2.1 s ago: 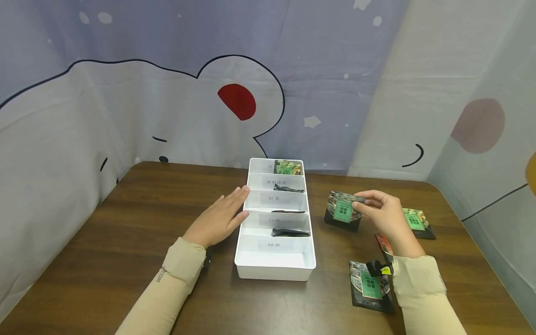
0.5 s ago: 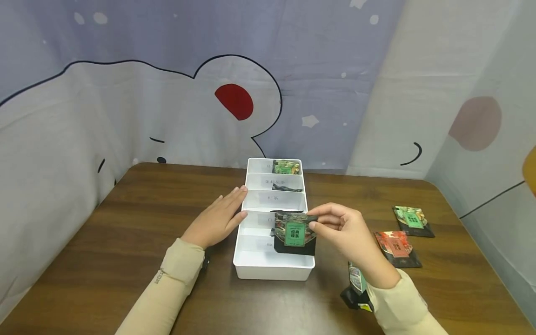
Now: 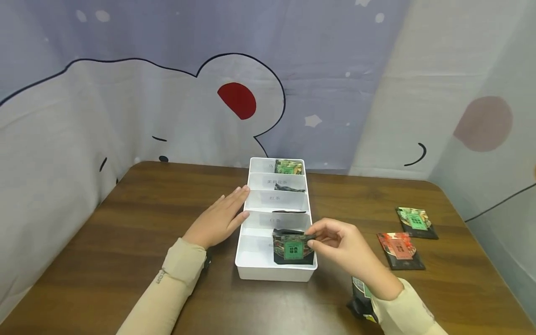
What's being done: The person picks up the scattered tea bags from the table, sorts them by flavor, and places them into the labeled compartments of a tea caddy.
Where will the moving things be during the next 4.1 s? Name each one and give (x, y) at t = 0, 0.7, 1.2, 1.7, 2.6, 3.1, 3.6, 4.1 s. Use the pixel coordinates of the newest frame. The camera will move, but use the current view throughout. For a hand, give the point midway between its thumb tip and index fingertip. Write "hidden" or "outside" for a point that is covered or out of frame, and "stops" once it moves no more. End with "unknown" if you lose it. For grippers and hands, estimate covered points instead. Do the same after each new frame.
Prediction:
dark tea bag with green label: (293, 249) (292, 264) stops
right hand: (303, 238) (307, 262) (317, 249) (364, 210) (415, 207) (414, 221) (414, 218) (415, 204)

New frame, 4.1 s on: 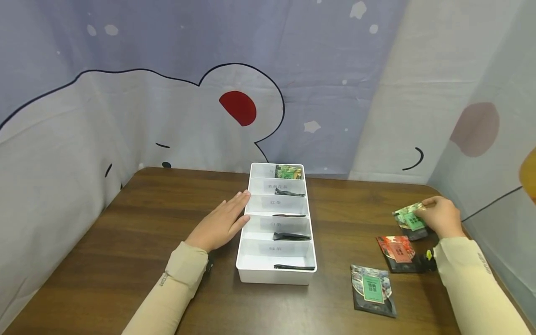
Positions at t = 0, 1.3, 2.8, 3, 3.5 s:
green and yellow floral tea bag: (412, 221) (368, 196) (303, 158) (295, 159) hidden
right hand: (414, 208) (376, 186) (315, 155) (308, 155) unknown

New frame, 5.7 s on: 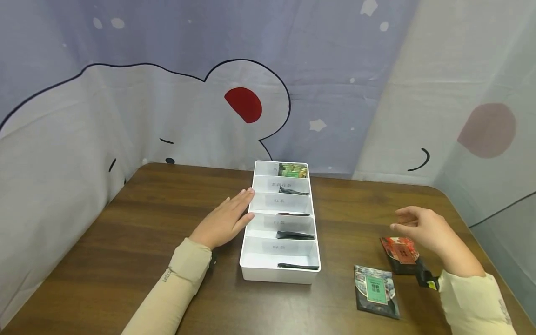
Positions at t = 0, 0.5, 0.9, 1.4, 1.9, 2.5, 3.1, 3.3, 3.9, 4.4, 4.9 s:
red and black tea bag: (404, 255) (404, 254) (405, 255) (404, 255) (402, 253) (400, 246) (388, 228) (381, 223) (361, 206) (340, 194) (314, 190)
right hand: (387, 218) (405, 232) (403, 240) (403, 243) (402, 243) (401, 232) (395, 222) (388, 217) (373, 203) (354, 190) (329, 187)

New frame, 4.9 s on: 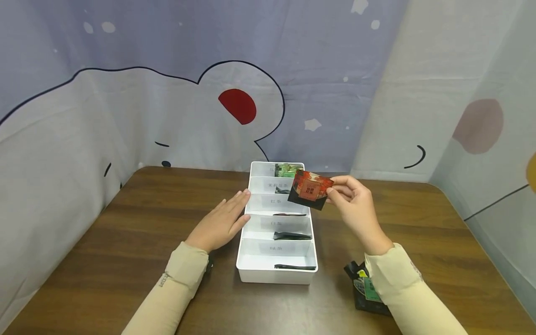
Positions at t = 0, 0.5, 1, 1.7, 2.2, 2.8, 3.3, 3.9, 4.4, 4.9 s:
red and black tea bag: (310, 190) (293, 199) (293, 207) (288, 211) stops
dark tea bag with green label: (370, 291) (370, 291) (370, 291) (370, 291) (370, 291) (373, 289) (373, 290) (366, 273) (358, 255) (348, 239)
right hand: (325, 186) (307, 193) (307, 205) (318, 214) (337, 234) (358, 270) (376, 280) (368, 269) (358, 247) (355, 232)

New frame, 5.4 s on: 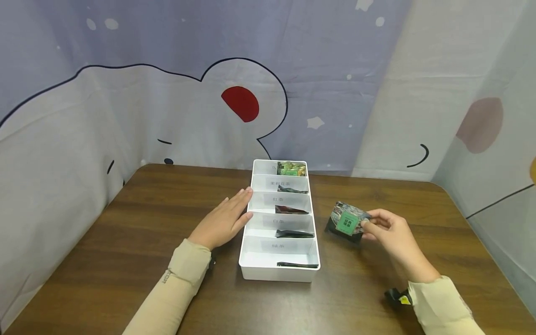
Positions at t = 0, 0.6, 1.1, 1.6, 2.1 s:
dark tea bag with green label: (348, 222) (342, 212) (331, 216) (307, 232) hidden
right hand: (357, 219) (355, 210) (346, 213) (322, 226) unknown

